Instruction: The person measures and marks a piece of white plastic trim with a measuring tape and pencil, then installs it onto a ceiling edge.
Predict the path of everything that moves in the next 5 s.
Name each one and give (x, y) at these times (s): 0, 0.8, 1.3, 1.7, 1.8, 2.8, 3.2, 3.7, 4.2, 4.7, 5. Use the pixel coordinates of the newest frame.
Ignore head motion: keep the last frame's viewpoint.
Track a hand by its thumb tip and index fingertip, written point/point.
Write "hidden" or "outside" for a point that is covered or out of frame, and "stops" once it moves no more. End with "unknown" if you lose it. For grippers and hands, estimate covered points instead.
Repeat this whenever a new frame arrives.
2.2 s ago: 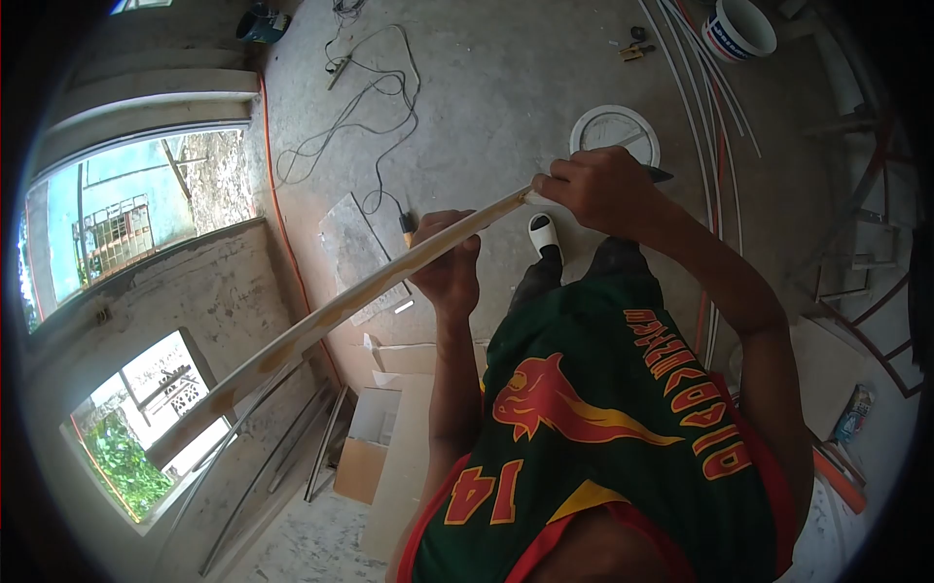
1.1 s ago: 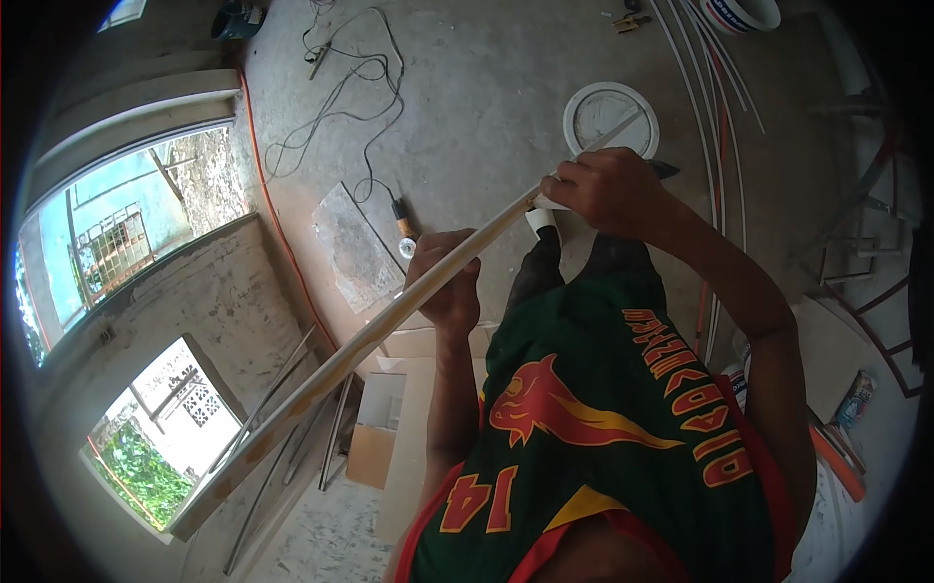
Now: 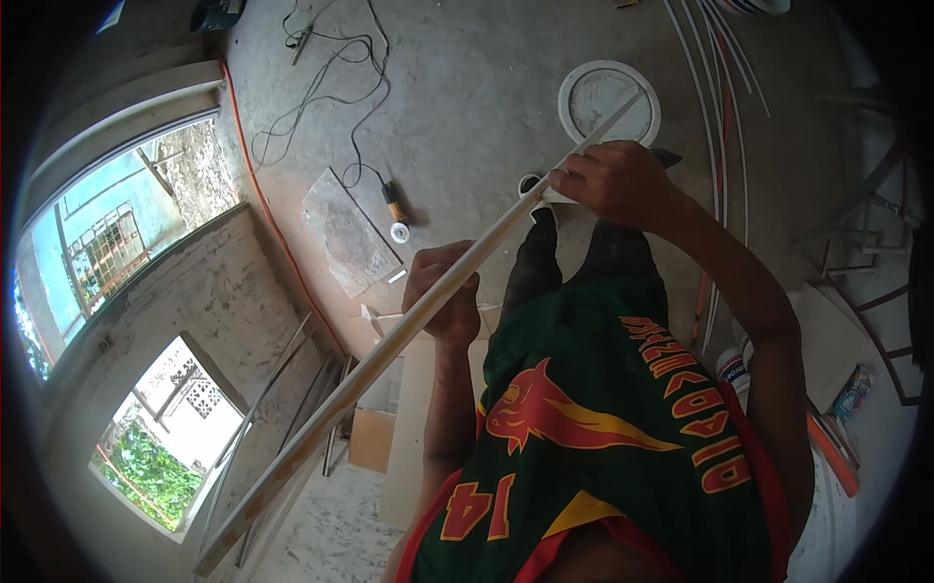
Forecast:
long white plastic trim strip: (420, 313) (456, 287) (464, 278) (477, 272) (479, 272) (501, 253) (510, 244) (518, 233) (524, 228) (521, 221) (522, 213)
squeeze tube of adhesive: (658, 157) (662, 148) (661, 141) (665, 140) (666, 140) (670, 136) (676, 136) (679, 132) (681, 131) (627, 129) (683, 140)
left hand: (473, 268)/(457, 265) (494, 252)/(479, 252) (497, 247)/(482, 248) (507, 247)/(493, 249) (508, 246)/(495, 250) (519, 236)/(504, 237) (525, 232)/(507, 234) (526, 230)/(511, 232) (523, 231)/(506, 233) (518, 228)/(498, 230) (517, 223)/(496, 226)
right hand: (576, 186)/(566, 176) (587, 177)/(577, 167) (590, 173)/(581, 164) (597, 169)/(588, 160) (598, 168)/(589, 159) (606, 159)/(596, 149) (613, 153)/(603, 145) (615, 146)/(608, 139) (622, 141)/(614, 136) (641, 134)/(628, 120) (677, 140)/(669, 124)

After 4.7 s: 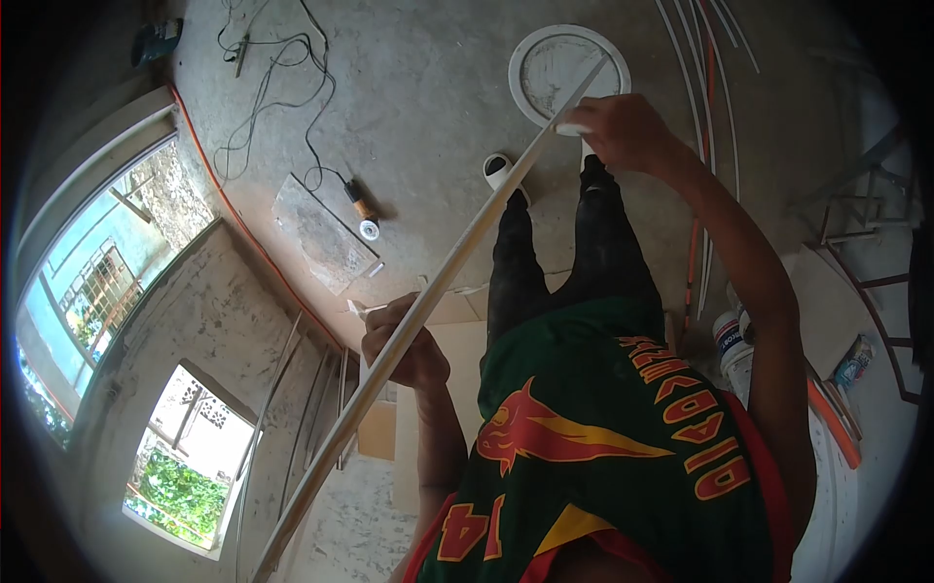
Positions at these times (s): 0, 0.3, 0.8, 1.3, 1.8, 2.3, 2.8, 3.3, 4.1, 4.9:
long white plastic trim strip: (423, 309) (422, 301) (429, 295) (428, 309) (437, 308) (448, 304) (453, 298) (460, 286) (472, 276) (494, 251)
squeeze tube of adhesive: (576, 128) (653, 141) (661, 181) (616, 164) (660, 145) (652, 127) (658, 124) (667, 121) (674, 122) (635, 176)
left hand: (417, 323)/(400, 322) (413, 322)/(396, 319) (415, 316)/(404, 318) (427, 317)/(411, 319) (432, 323)/(413, 326) (445, 330)/(424, 330) (447, 329)/(427, 331) (441, 330)/(424, 333) (445, 331)/(425, 339) (452, 338)/(431, 345)
right hand: (596, 133)/(576, 117) (644, 141)/(634, 119) (640, 144)/(629, 143) (609, 152)/(598, 153) (568, 191)/(564, 166) (559, 176)/(563, 158) (569, 157)/(570, 148) (577, 154)/(579, 140) (583, 143)/(589, 134) (585, 142)/(583, 161)

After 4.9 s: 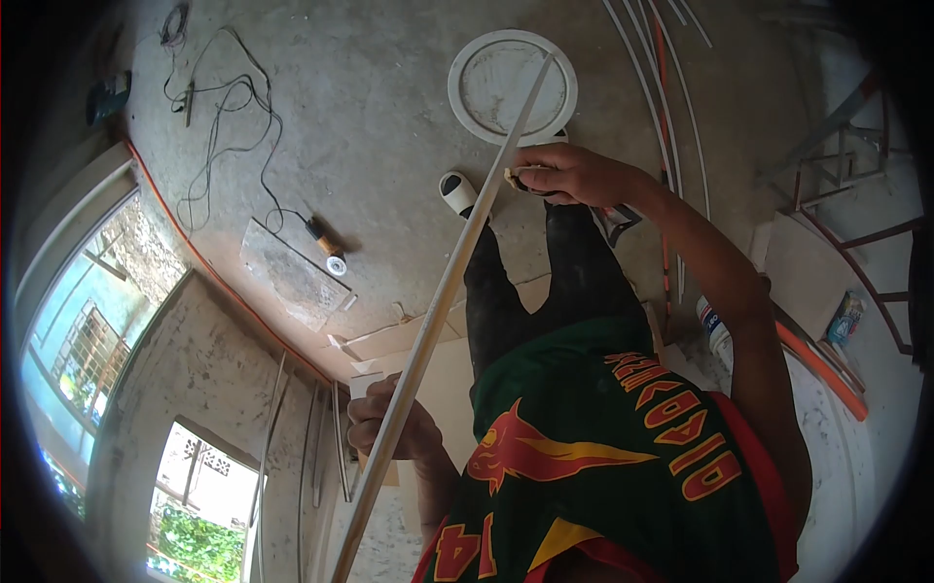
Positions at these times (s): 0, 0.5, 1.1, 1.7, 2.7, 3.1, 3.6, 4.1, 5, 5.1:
long white plastic trim strip: (436, 315) (442, 316) (439, 315) (437, 308) (437, 296) (430, 296) (357, 366) (347, 390) (415, 304) (417, 302)
squeeze tube of adhesive: (584, 200) (566, 193) (589, 189) (606, 186) (609, 165) (612, 156) (652, 233) (662, 228) (597, 173) (598, 172)
left hand: (407, 413)/(389, 419) (412, 413)/(398, 420) (405, 407)/(394, 417) (408, 406)/(394, 419) (385, 420)/(379, 418) (379, 400)/(369, 417) (352, 388)/(341, 372) (354, 390)/(347, 372) (368, 407)/(361, 413) (369, 406)/(361, 412)
right hand: (523, 172)/(526, 191) (519, 185)/(526, 194) (516, 176)/(513, 174) (518, 162)/(516, 160) (526, 140)/(521, 137) (538, 116)/(540, 113) (632, 167)/(613, 159) (650, 144)/(620, 158) (519, 130)/(517, 142) (518, 128)/(517, 139)

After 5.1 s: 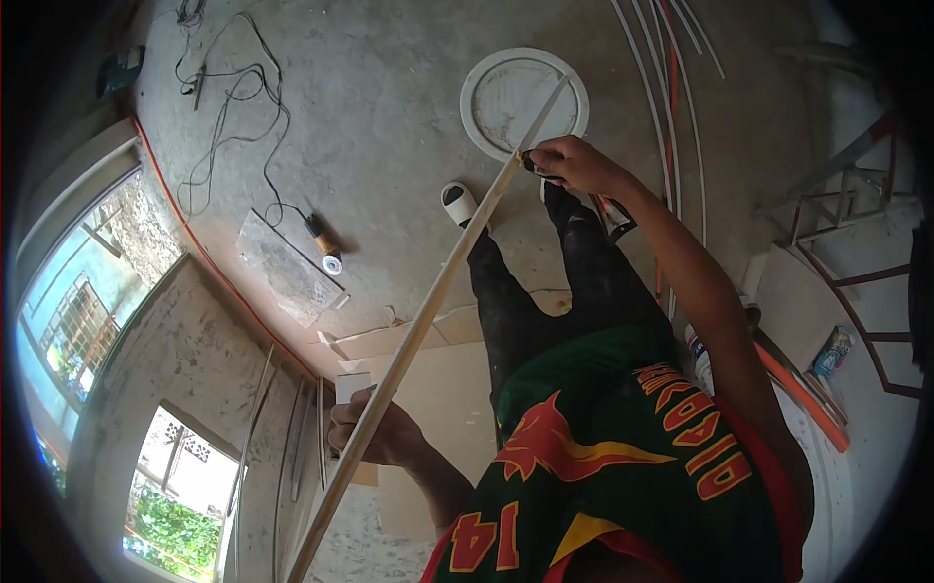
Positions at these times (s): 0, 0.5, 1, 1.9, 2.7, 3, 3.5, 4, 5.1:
long white plastic trim strip: (420, 325) (423, 316) (429, 312) (431, 297) (440, 283) (438, 281) (438, 259) (436, 253) (441, 242)
squeeze tube of adhesive: (604, 207) (607, 202) (609, 195) (609, 185) (614, 173) (558, 121) (619, 97) (606, 90) (612, 89)
left hand: (369, 423)/(361, 427) (368, 432)/(362, 420) (376, 424)/(363, 430) (361, 430)/(357, 434) (352, 430)/(354, 434) (348, 432)/(348, 433) (329, 422)/(326, 418) (315, 432)/(307, 420) (311, 432)/(301, 420)
right hand: (531, 157)/(528, 166) (534, 147)/(532, 156) (538, 141)/(543, 155) (543, 130)/(547, 140) (547, 121)/(555, 132) (561, 118)/(558, 114) (575, 112)/(557, 100) (566, 109)/(551, 103) (568, 100)/(554, 98)

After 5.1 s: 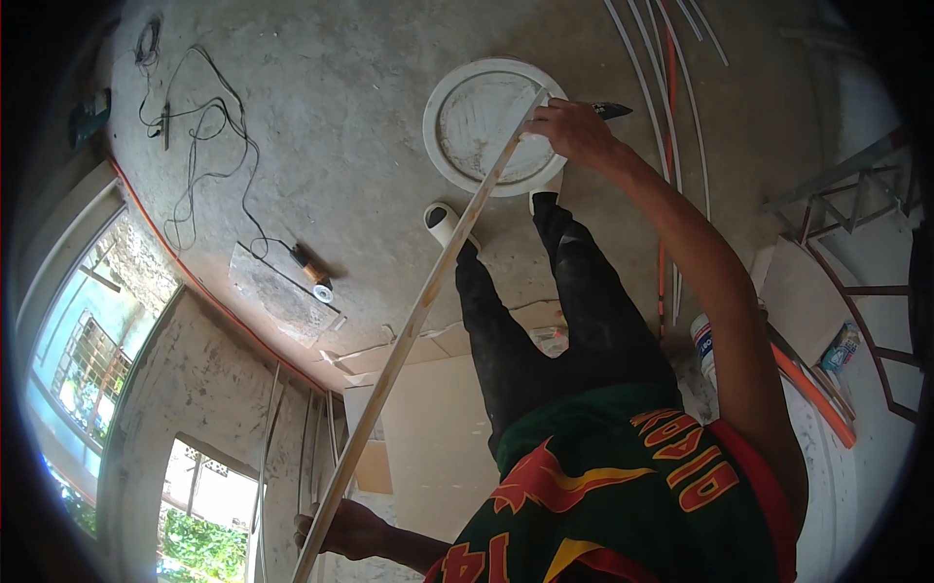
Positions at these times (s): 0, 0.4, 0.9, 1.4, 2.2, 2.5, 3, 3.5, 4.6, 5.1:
long white plastic trim strip: (407, 329) (409, 323) (415, 316) (418, 308) (424, 303) (425, 297) (421, 300) (416, 295) (410, 295) (408, 290)
squeeze tube of adhesive: (603, 111) (603, 109) (609, 106) (609, 102) (615, 99) (617, 100) (619, 105) (615, 109) (547, 92) (590, 134)
left hand: (309, 538)/(299, 527) (307, 531)/(293, 522) (316, 510)/(293, 518) (313, 515)/(293, 521) (310, 515)/(292, 512) (304, 508)/(298, 499) (309, 504)/(286, 512) (307, 492)/(290, 495) (308, 484)/(296, 476) (309, 476)/(293, 470)
right hand: (547, 129)/(529, 128) (547, 123)/(530, 121) (551, 114)/(535, 114) (554, 106)/(538, 107) (561, 99)/(548, 98) (564, 97)/(553, 96) (565, 96)/(558, 94) (562, 100)/(557, 97) (555, 97)/(554, 95) (546, 86)/(544, 88)

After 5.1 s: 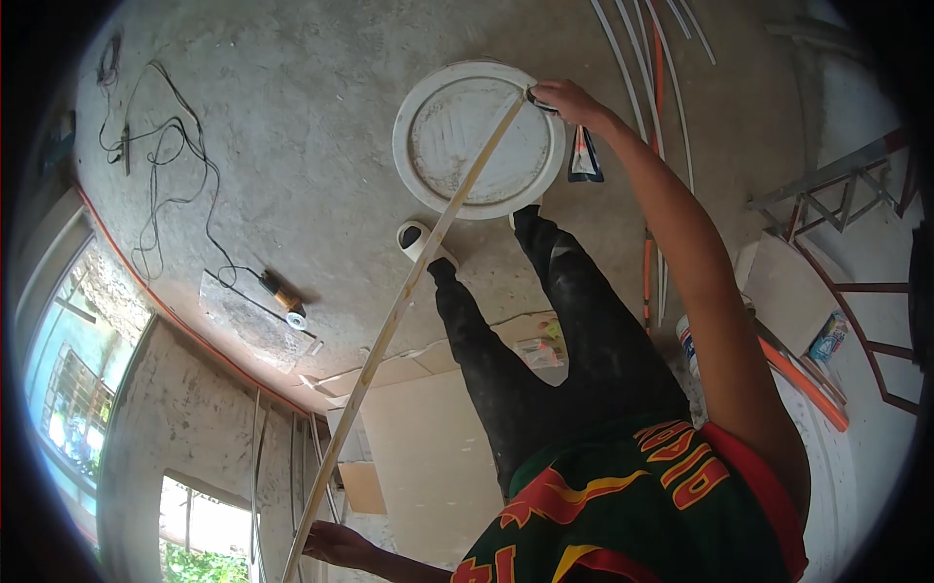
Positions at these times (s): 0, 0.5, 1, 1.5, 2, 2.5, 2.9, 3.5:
long white plastic trim strip: (385, 332) (381, 344) (387, 350) (388, 353) (391, 365) (386, 380) (389, 383) (368, 391)
squeeze tube of adhesive: (582, 147) (583, 158) (589, 158) (600, 160) (609, 201) (590, 244) (591, 235) (552, 133)
right hand: (533, 93)/(529, 95) (520, 107)/(525, 121) (517, 111)/(524, 127) (512, 124)/(526, 139) (504, 169)/(511, 183) (465, 223)/(474, 235) (467, 225)/(477, 220) (521, 170)/(531, 167)

